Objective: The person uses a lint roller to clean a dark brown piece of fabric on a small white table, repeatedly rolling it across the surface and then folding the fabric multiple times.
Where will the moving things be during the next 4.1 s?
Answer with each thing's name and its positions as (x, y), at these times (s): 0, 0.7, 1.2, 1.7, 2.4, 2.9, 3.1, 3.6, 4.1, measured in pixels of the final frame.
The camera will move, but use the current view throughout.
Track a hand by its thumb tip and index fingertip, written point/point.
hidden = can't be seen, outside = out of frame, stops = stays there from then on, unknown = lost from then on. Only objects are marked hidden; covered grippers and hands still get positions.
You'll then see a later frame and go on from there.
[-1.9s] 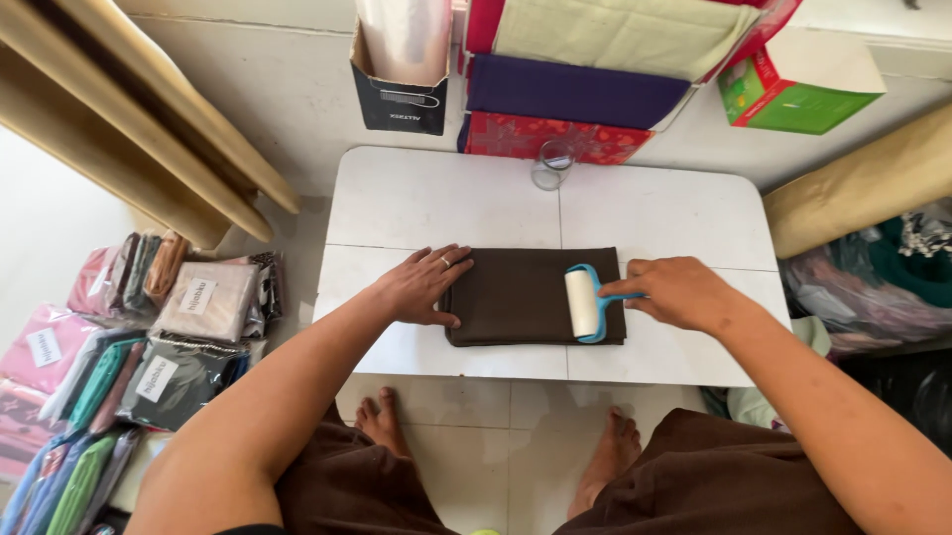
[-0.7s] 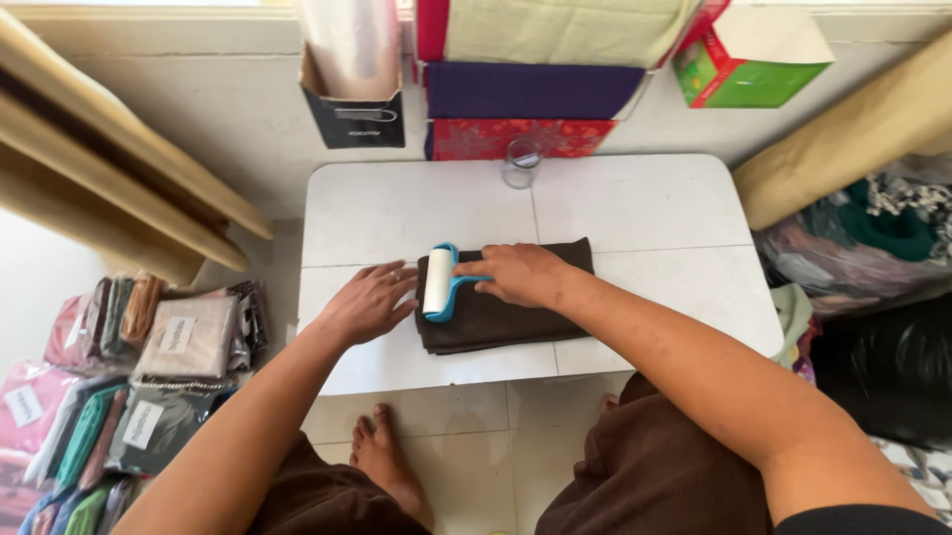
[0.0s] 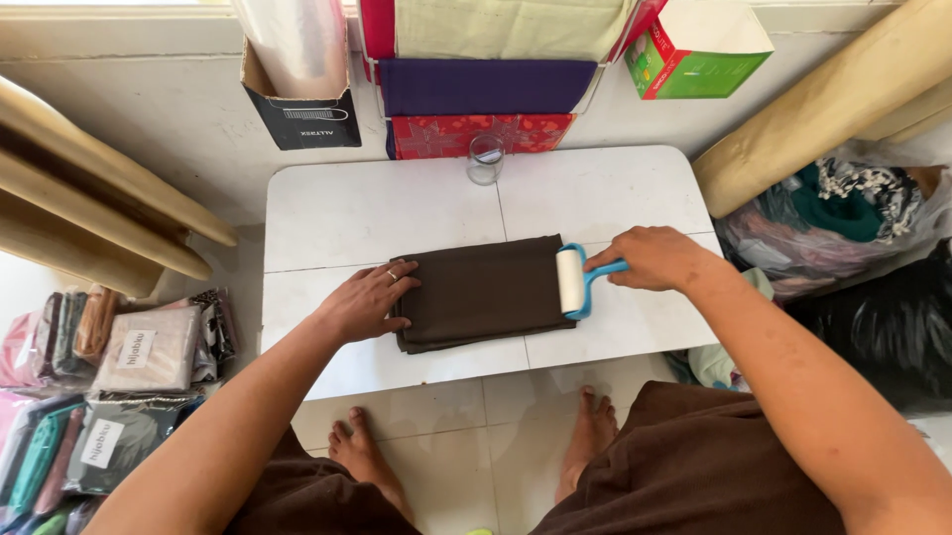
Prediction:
blue-handled lint roller: (579, 279) (436, 307) (525, 293) (521, 262) (487, 261) (558, 293) (490, 324) (463, 324) (625, 203)
left hand: (405, 323)/(413, 286) (403, 322)/(406, 280) (401, 334)/(401, 283) (397, 335)/(401, 281) (392, 332)/(399, 282) (385, 330)/(403, 278) (374, 311)/(394, 274) (386, 332)/(402, 290) (401, 311)/(402, 278)
right hand: (612, 275)/(590, 267) (469, 315)/(445, 301) (561, 295)/(534, 281) (551, 259)/(530, 250) (521, 258)/(498, 248) (598, 292)/(574, 282) (526, 326)/(501, 318) (501, 331)/(472, 316) (679, 248)/(651, 194)

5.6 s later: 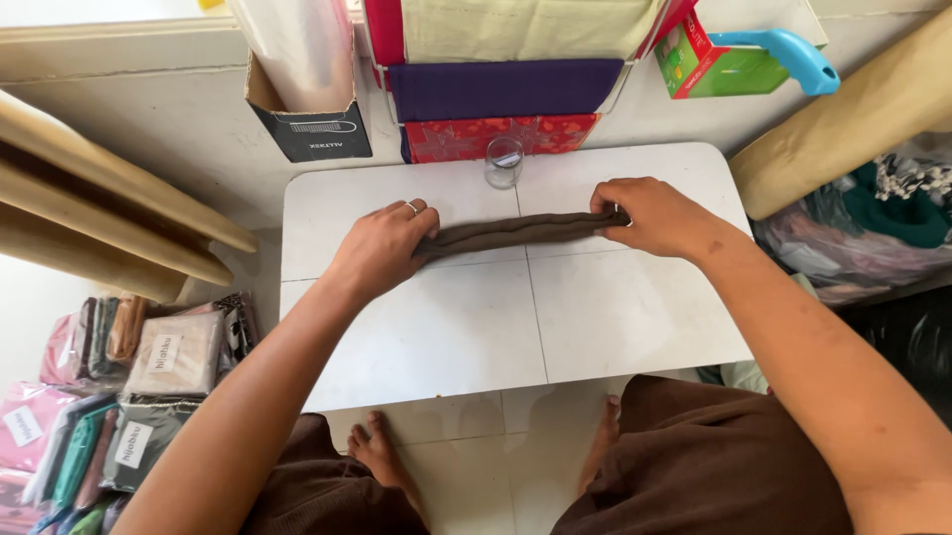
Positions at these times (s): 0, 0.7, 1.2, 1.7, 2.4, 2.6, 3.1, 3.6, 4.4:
blue-handled lint roller: (773, 48) (773, 48) (782, 23) (516, 259) (542, 266) (487, 274) (454, 276) (599, 261) (452, 317)
folded dark brown fabric: (519, 232) (499, 287) (503, 294) stops
left hand: (423, 251)/(423, 235) (447, 306)/(444, 283) (448, 325)/(449, 280) (441, 326)/(436, 293) (435, 313)/(422, 294) (410, 293)/(409, 283) (424, 314)/(419, 296) (435, 333)/(425, 290) (426, 311)/(430, 284)
right hand: (607, 234)/(602, 219) (579, 283)/(585, 272) (804, 43)/outside (553, 252)/(532, 240) (579, 259)/(556, 249) (522, 268)/(497, 257) (491, 272)/(468, 259) (626, 255)/(615, 244) (474, 315)/(460, 302)

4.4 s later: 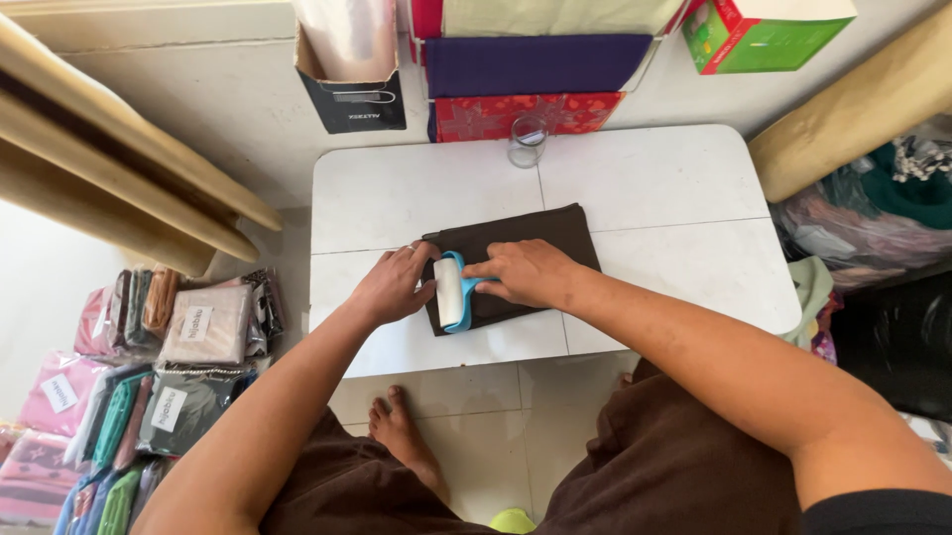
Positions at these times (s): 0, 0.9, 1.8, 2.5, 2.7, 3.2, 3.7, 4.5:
blue-handled lint roller: (457, 290) (589, 229) (556, 245) (468, 263) (533, 259) (568, 270) (468, 314) (809, 10)
left hand: (431, 286)/(435, 259) (437, 313)/(442, 272) (432, 313)/(423, 267) (420, 307)/(417, 282) (428, 317)/(420, 280) (427, 308)/(426, 277) (415, 304)/(426, 281) (443, 327)/(441, 263)
right hand: (478, 288)/(465, 276) (620, 235)/(604, 208) (585, 238)/(569, 228) (500, 261)/(480, 246) (565, 258)/(546, 240) (606, 266)/(583, 253) (500, 300)/(474, 302) (804, 6)/outside

